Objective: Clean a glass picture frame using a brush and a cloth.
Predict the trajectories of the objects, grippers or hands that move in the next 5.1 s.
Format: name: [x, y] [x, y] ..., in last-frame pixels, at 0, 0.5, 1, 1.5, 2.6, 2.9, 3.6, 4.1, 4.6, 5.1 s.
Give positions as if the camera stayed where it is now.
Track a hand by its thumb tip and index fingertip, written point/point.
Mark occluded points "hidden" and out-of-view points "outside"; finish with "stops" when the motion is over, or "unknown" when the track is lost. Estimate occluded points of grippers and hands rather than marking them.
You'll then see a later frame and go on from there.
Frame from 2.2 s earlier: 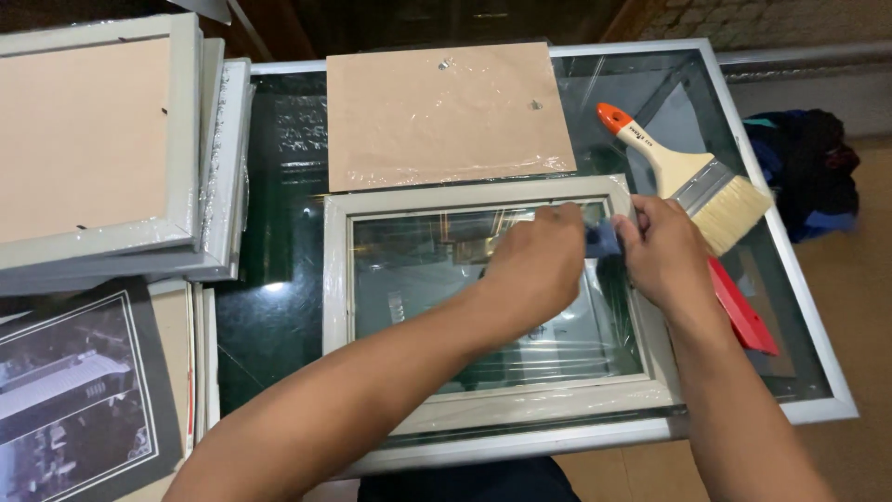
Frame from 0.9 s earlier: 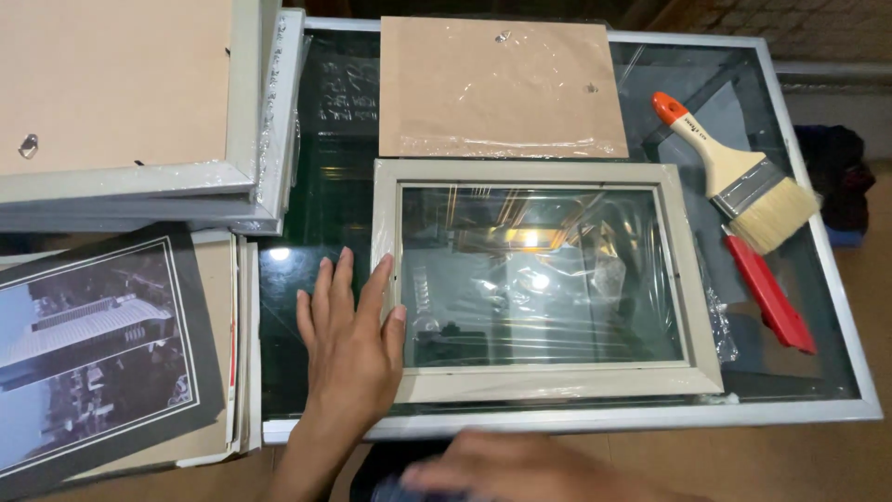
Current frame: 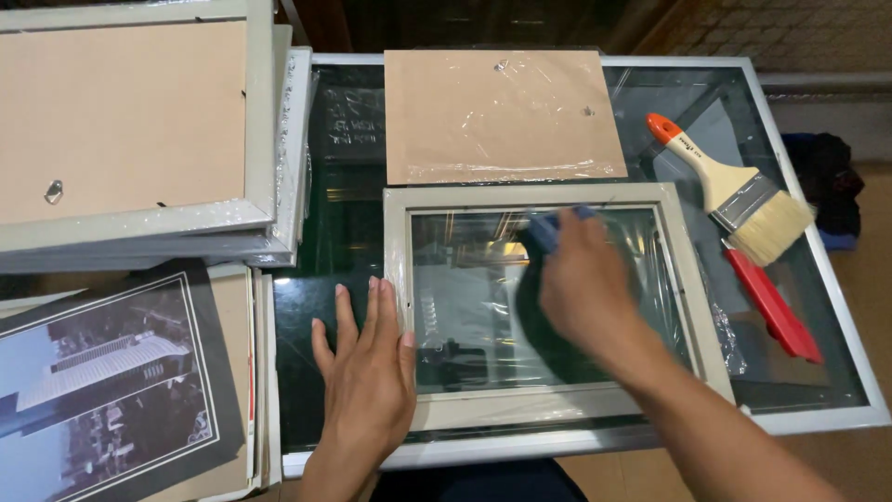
blue denim cloth: [555, 229] [464, 397] [501, 290] [600, 252] [642, 229] [436, 280] [444, 346] [494, 249] [441, 286] [425, 259]
left hand: [407, 337]/[388, 285] [403, 337]/[384, 287] [404, 338]/[381, 283] [403, 338]/[378, 284] [402, 338]/[385, 285] [404, 338]/[385, 284] [471, 438]/[385, 332] stops
right hand: [561, 259]/[562, 217] [516, 394]/[460, 367] [539, 332]/[518, 284] [617, 268]/[628, 248] [639, 251]/[666, 228] [452, 308]/[457, 286] [459, 345]/[453, 311] [503, 274]/[519, 242] [472, 290]/[446, 265] [436, 312]/[447, 269]

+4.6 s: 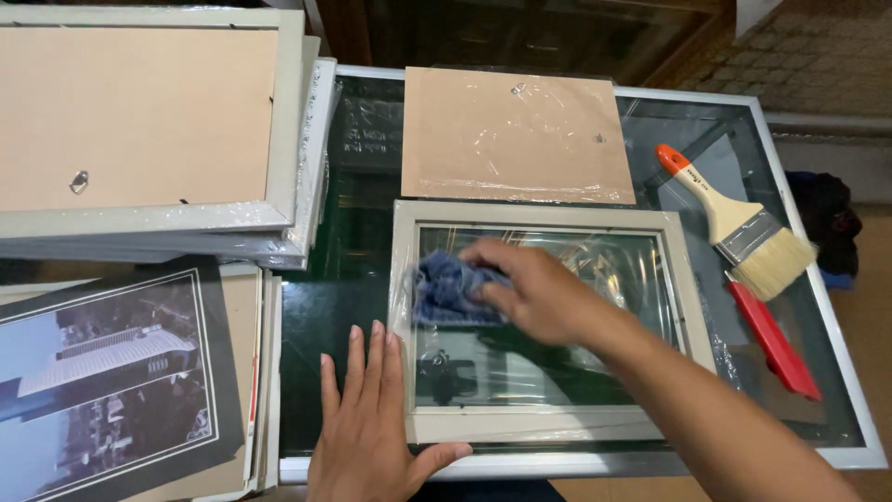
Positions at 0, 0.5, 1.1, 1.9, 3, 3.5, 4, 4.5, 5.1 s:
blue denim cloth: [453, 290] [438, 263] [455, 275] [462, 283] [481, 274] [607, 266] [660, 315] [441, 236] [437, 386]
right hand: [483, 297]/[458, 270] [445, 317]/[459, 274] [495, 302]/[463, 287] [483, 318]/[473, 294] [507, 316]/[505, 303] [605, 300]/[610, 254] [656, 346]/[660, 298] [482, 269]/[447, 225] [480, 424]/[443, 372]

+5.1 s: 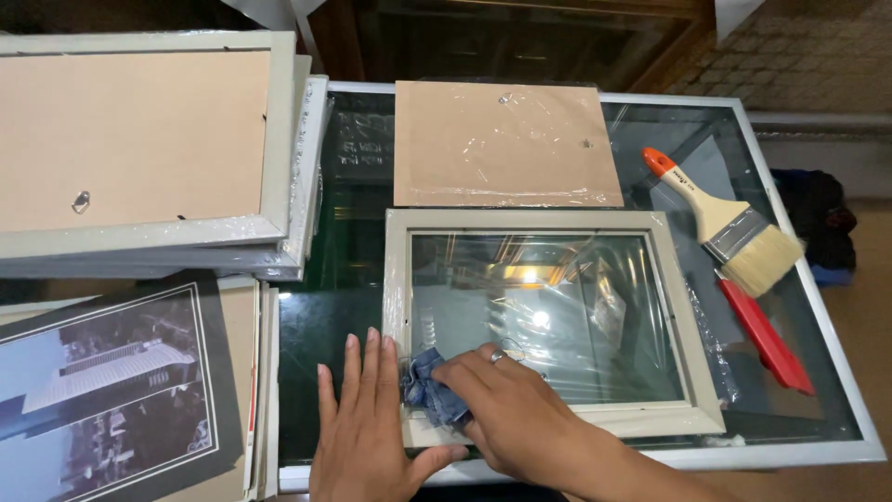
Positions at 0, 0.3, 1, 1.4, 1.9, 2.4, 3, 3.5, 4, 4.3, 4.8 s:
blue denim cloth: [432, 388] [463, 261] [592, 257] [548, 311] [442, 366] [463, 355] [436, 379] [524, 349] [448, 365] [444, 277] [609, 286]
right hand: [476, 424]/[438, 374] [468, 294]/[467, 250] [599, 293]/[596, 262] [571, 353]/[558, 312] [479, 386]/[454, 340] [500, 381]/[478, 340] [487, 405]/[450, 373] [555, 381]/[538, 337] [494, 388]/[462, 349] [480, 317]/[450, 283] [621, 317]/[615, 278]

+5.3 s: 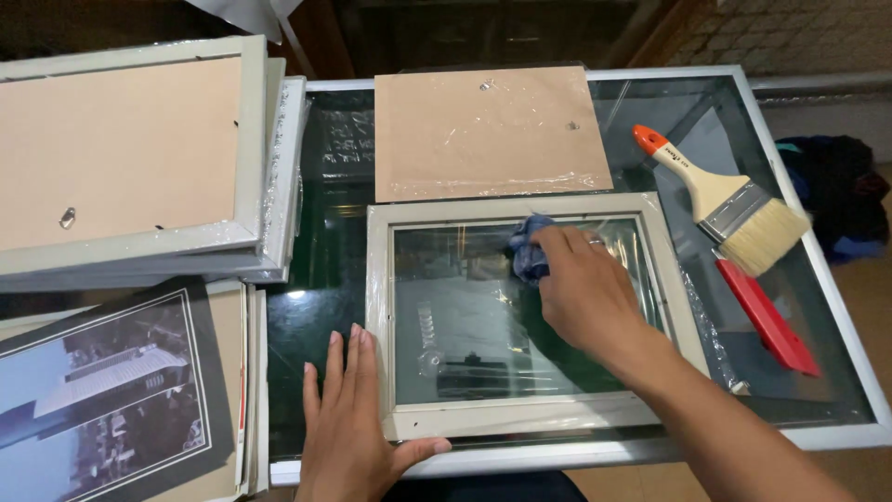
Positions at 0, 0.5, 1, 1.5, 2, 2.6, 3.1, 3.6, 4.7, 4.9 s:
blue denim cloth: [530, 248] [673, 293] [703, 308] [684, 242] [660, 282] [499, 318] [463, 294] [504, 234] [423, 242] [473, 235]
glass picture frame: [530, 314] [530, 314] [524, 289] [515, 232] [516, 276] [524, 292] [524, 297] [532, 301] [519, 312] [502, 311]
left hand: [452, 445]/[364, 335] [413, 383]/[352, 315] [361, 318]/[329, 283] [367, 250]/[340, 220] [389, 303]/[351, 269] [388, 323]/[359, 278] [390, 332]/[358, 285] [388, 338]/[367, 292] [419, 263]/[404, 216] [476, 256]/[463, 220]
right hand: [542, 291]/[524, 254] [667, 299]/[671, 263] [690, 303]/[716, 266] [671, 229]/[693, 203] [646, 271]/[659, 242] [527, 357]/[512, 309] [495, 333]/[472, 296] [519, 269]/[514, 232] [649, 223]/[655, 194] [639, 232]/[644, 197]

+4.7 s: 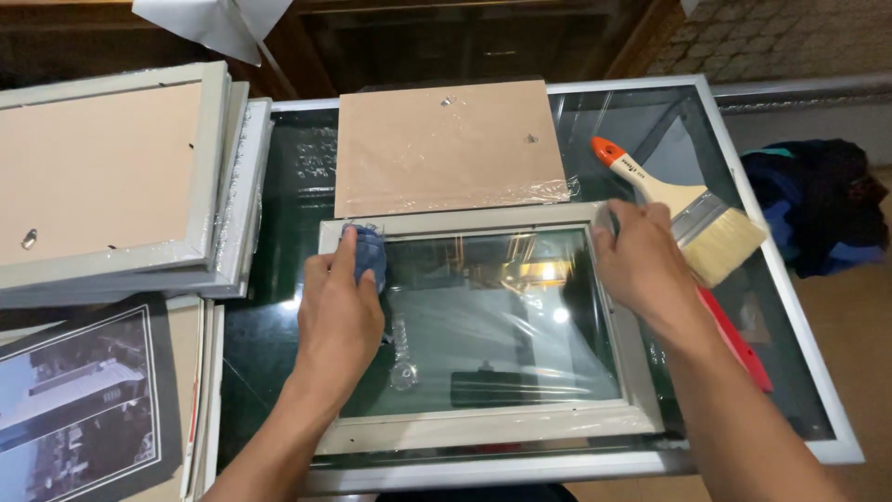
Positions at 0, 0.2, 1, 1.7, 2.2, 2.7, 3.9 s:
blue denim cloth: [368, 257] [422, 249] [598, 330] [381, 395] [599, 244] [665, 130] [634, 127]
glass picture frame: [481, 325] [466, 324] [455, 322] [482, 324] stops
paintbrush with orange-tipped handle: [683, 208] [683, 208] [683, 208] [683, 208] [683, 208] [683, 208] [517, 243]
left hand: [363, 277]/[350, 231] [423, 270]/[409, 234] [582, 346]/[602, 316] [363, 399]/[398, 375] [483, 320]/[478, 238] [333, 349]/[310, 307] [338, 354]/[317, 305]
right hand: [600, 237]/[609, 207] [593, 246]/[601, 209] [592, 242]/[597, 206] [604, 244]/[612, 205] [619, 235]/[617, 177] [671, 137]/[683, 121] [510, 260]/[500, 256]

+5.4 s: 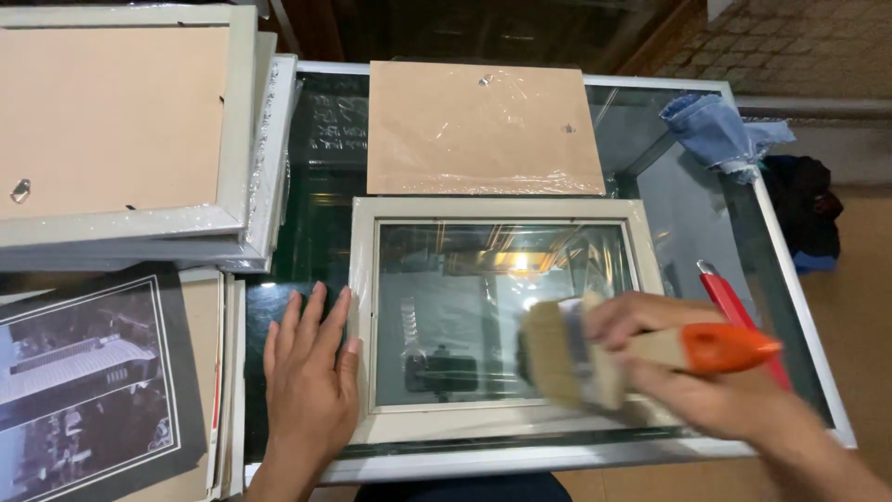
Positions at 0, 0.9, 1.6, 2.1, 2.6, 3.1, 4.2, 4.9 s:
paintbrush with orange-tipped handle: [620, 351] [449, 415] [725, 195] [722, 399] [425, 385] [484, 331] [708, 226] [561, 236]
left hand: [352, 342]/[346, 291] [368, 344]/[349, 289] [376, 345]/[358, 285] [371, 339]/[351, 284] [360, 332]/[352, 285] [365, 331]/[355, 281] [367, 340]/[345, 288] [369, 339]/[350, 287]
right hand: [622, 362]/[611, 361] [460, 431]/[446, 407] [709, 195]/[715, 184] [701, 390]/[688, 375] [413, 394]/[406, 381] [498, 373]/[475, 359] [681, 218]/[709, 227] [551, 235]/[548, 235]

